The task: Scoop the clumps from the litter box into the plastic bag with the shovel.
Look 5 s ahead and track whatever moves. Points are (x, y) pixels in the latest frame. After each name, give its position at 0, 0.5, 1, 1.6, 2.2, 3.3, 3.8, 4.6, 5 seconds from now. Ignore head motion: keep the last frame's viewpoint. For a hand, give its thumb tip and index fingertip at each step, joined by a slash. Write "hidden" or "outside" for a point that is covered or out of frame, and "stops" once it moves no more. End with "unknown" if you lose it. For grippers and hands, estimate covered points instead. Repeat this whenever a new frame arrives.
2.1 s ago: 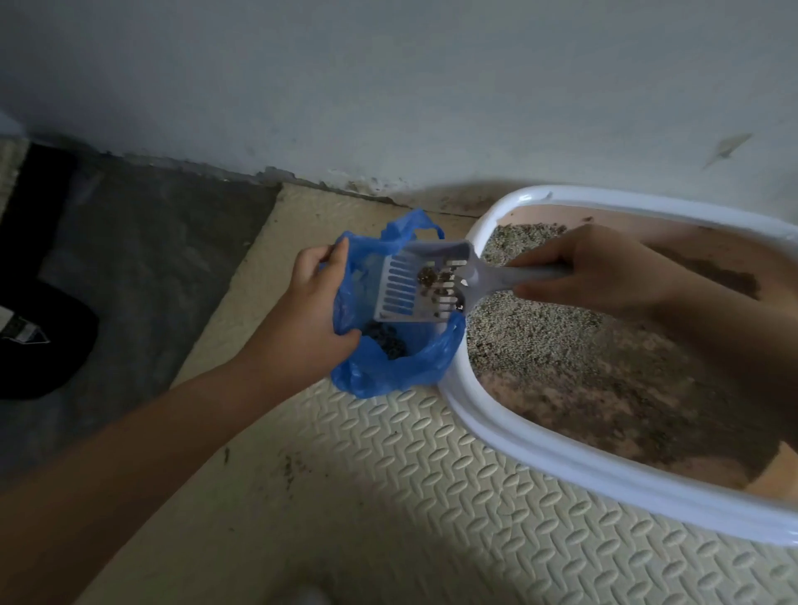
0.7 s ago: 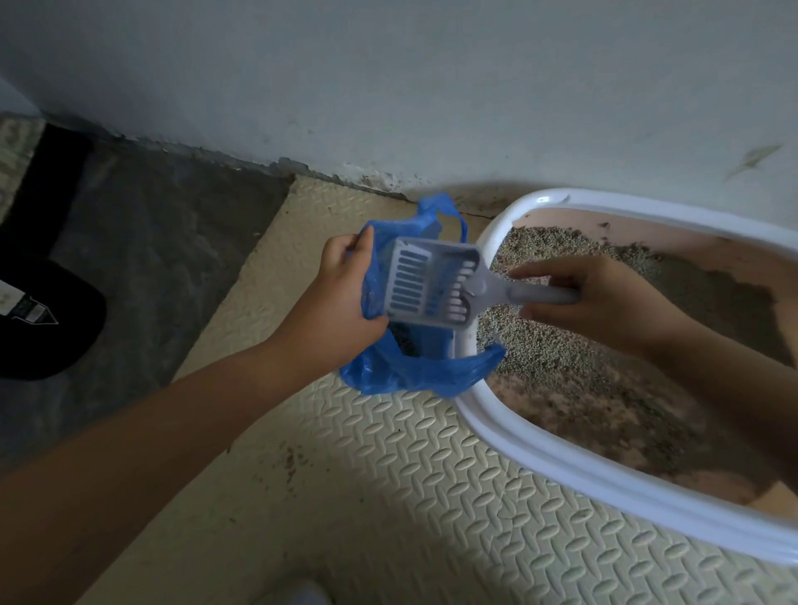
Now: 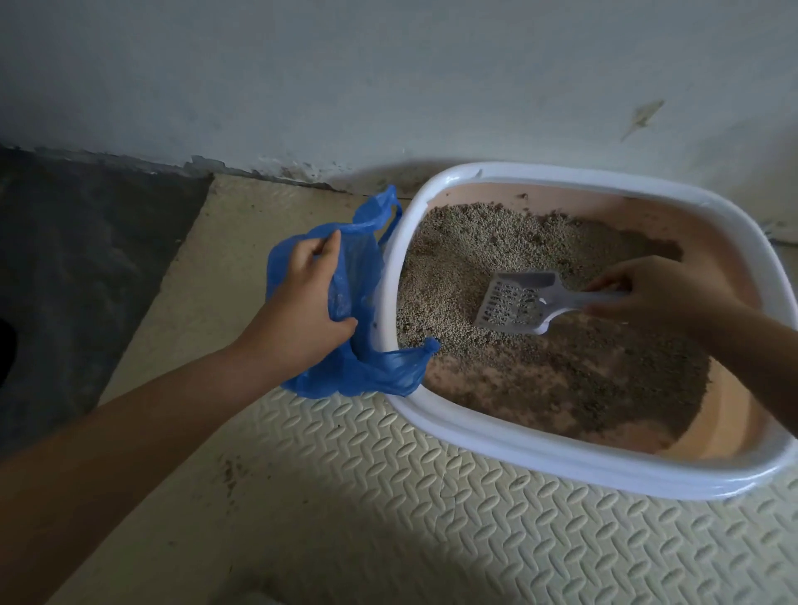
blue plastic bag: (352, 297) (348, 288) (343, 292) (345, 293) (339, 301) (339, 301) (335, 304) (303, 336) (301, 311)
gray slotted litter scoop: (536, 302) (485, 256) (472, 258) (484, 253) (511, 246) (507, 248) (479, 255) (325, 279) (323, 271)
left hand: (359, 319)/(336, 227) (346, 318)/(325, 231) (335, 316)/(314, 232) (336, 320)/(315, 231) (328, 325)/(306, 231) (325, 322)/(303, 227) (324, 322)/(300, 227) (270, 329)/(237, 234) (265, 334)/(236, 236)
right hand: (580, 308)/(584, 300) (507, 254)/(515, 261) (499, 278)/(498, 257) (526, 279)/(526, 255) (571, 282)/(567, 247) (567, 283)/(564, 246) (541, 281)/(534, 246) (383, 282)/(359, 263) (398, 281)/(362, 262)

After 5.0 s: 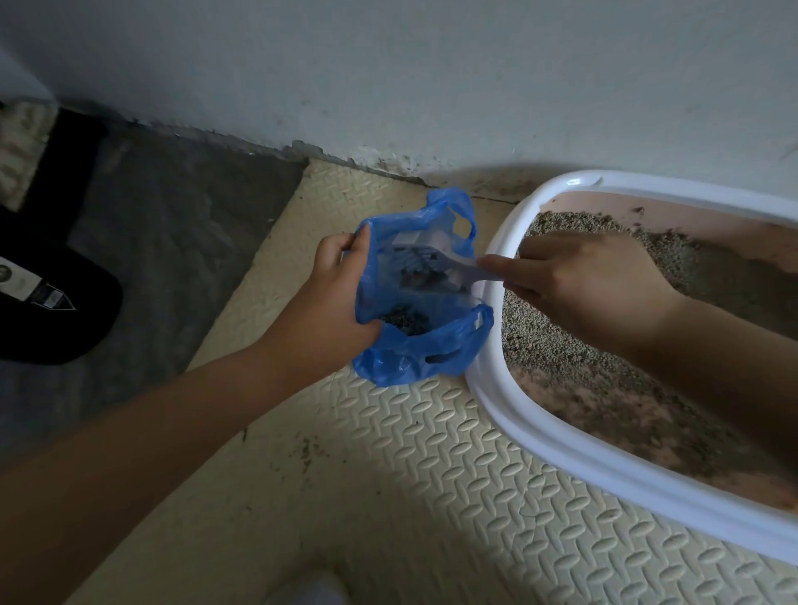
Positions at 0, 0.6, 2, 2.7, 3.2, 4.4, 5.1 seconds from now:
blue plastic bag: (418, 303) (424, 319) (451, 300) (448, 299) (449, 304) stops
gray slotted litter scoop: (443, 266) (455, 278) (648, 329) (552, 351) (588, 336) (632, 321) (630, 288)
left hand: (379, 321)/(365, 221) (384, 318)/(374, 219) (439, 345)/(435, 254) (426, 343)/(424, 253) (426, 345)/(424, 251) (440, 345)/(439, 247) (429, 339)/(427, 241)
right hand: (521, 285)/(487, 261) (521, 290)/(495, 268) (703, 336)/(683, 316) (602, 374)/(617, 372) (647, 378)/(661, 380) (696, 366)/(714, 367) (702, 334)/(726, 310)

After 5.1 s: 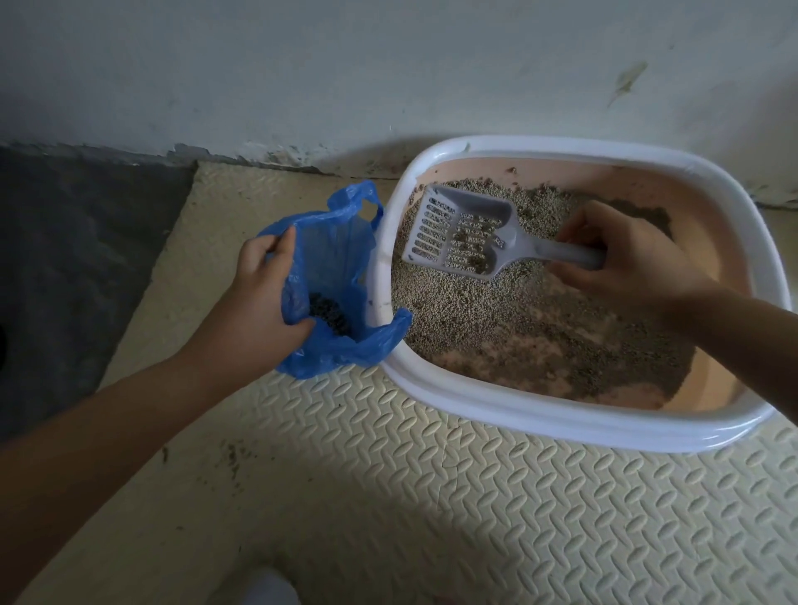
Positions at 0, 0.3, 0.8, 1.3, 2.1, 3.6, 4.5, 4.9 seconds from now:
blue plastic bag: (332, 284) (323, 282) (307, 314) (306, 294) (314, 293) (342, 252) stops
gray slotted litter scoop: (489, 241) (445, 247) (331, 255) (313, 247) (335, 243) (554, 208) (483, 213) (515, 224)
left hand: (315, 320)/(293, 225) (301, 310)/(274, 214) (269, 308)/(236, 213) (268, 306)/(233, 209) (279, 303)/(246, 207) (396, 293)/(393, 221) stops
right hand: (551, 271)/(563, 246) (516, 265)/(525, 243) (388, 249)/(386, 234) (375, 237)/(361, 230) (412, 241)/(394, 229) (590, 205)/(610, 216) (519, 238)/(521, 225) (556, 257)/(559, 243)

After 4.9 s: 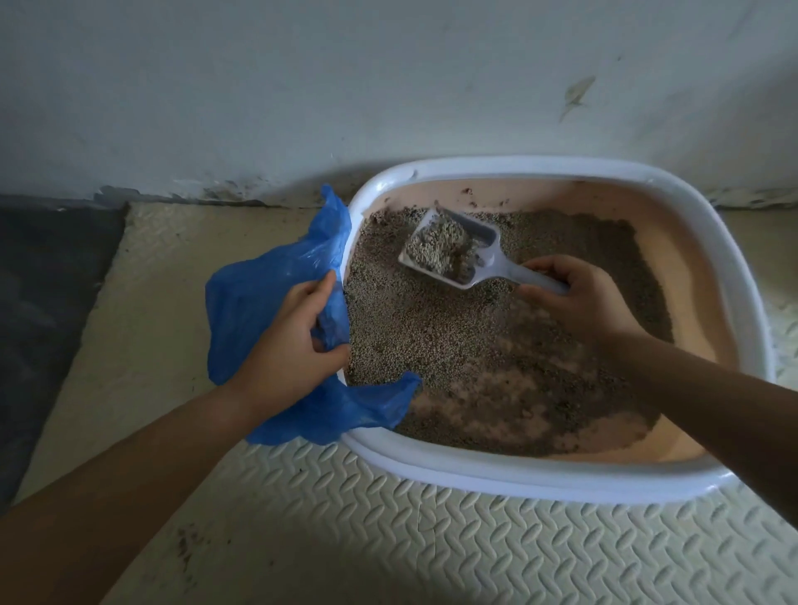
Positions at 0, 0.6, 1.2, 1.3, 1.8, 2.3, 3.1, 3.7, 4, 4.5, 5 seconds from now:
blue plastic bag: (274, 306) (275, 308) (276, 308) (274, 308) (250, 306) (275, 342) (267, 340) (249, 396) (240, 379) (239, 374) (253, 390)
gray slotted litter scoop: (473, 254) (485, 261) (497, 256) (500, 252) (487, 260) (479, 273) (436, 279) (273, 333) (240, 340) (251, 332) (303, 325)
left hand: (347, 345)/(336, 270) (346, 349)/(334, 270) (345, 347)/(332, 271) (345, 349)/(333, 271) (329, 345)/(304, 263) (284, 367)/(251, 276) (268, 364)/(234, 270) (218, 391)/(162, 293) (211, 389)/(154, 290) (213, 391)/(159, 291) (231, 386)/(176, 287)
right hand: (519, 288)/(521, 272) (539, 296)/(542, 275) (548, 295)/(553, 272) (549, 295)/(555, 272) (551, 295)/(550, 270) (547, 304)/(539, 280) (513, 305)/(508, 279) (343, 329)/(325, 310) (314, 329)/(268, 326) (339, 335)/(295, 326) (381, 332)/(367, 309)

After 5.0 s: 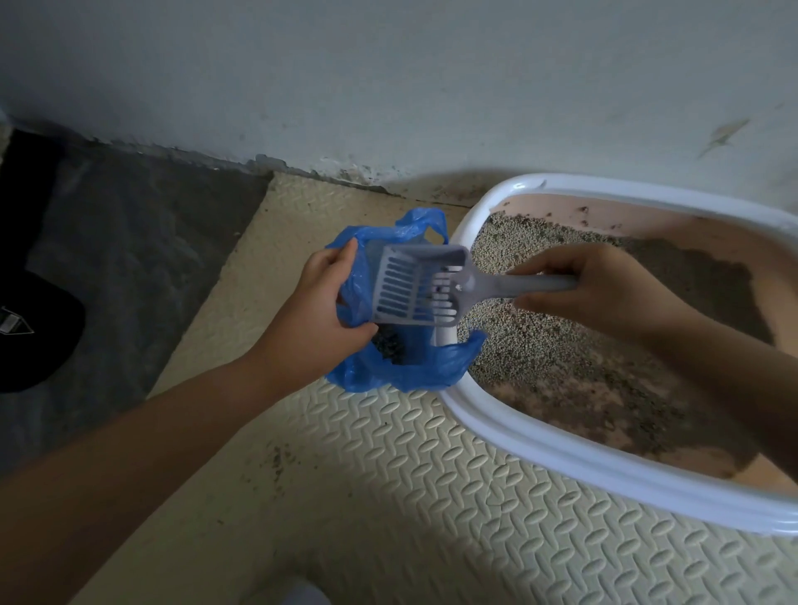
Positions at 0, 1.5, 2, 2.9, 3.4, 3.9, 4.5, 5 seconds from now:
blue plastic bag: (393, 332) (413, 278) stops
gray slotted litter scoop: (449, 286) (531, 280) (533, 270) (581, 282) (549, 311) (510, 295) (557, 291) (590, 286)
left hand: (377, 324)/(354, 235) (458, 335)/(459, 264) stops
right hand: (515, 305)/(510, 283) (569, 297)/(566, 287) (564, 306)/(558, 289) (634, 323)/(623, 296) (596, 318)/(590, 322) (555, 314)/(543, 298) (610, 321)/(601, 300) (646, 327)/(640, 297)

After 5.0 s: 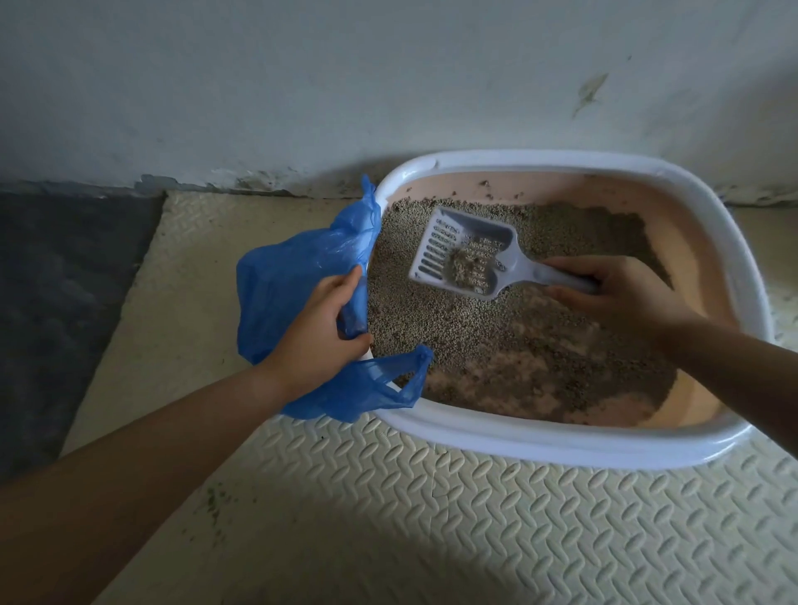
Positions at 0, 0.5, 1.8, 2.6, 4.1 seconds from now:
gray slotted litter scoop: (491, 261) (464, 247) (470, 251) (500, 264) (424, 317)
left hand: (371, 336)/(359, 265) (373, 335)/(359, 263) (372, 337)/(361, 265) (374, 336)/(361, 266) (369, 352)/(362, 281)
right hand: (547, 293)/(538, 264) (494, 255)/(506, 276) (518, 285)/(507, 262) (558, 292)/(545, 266) (473, 327)/(457, 312)

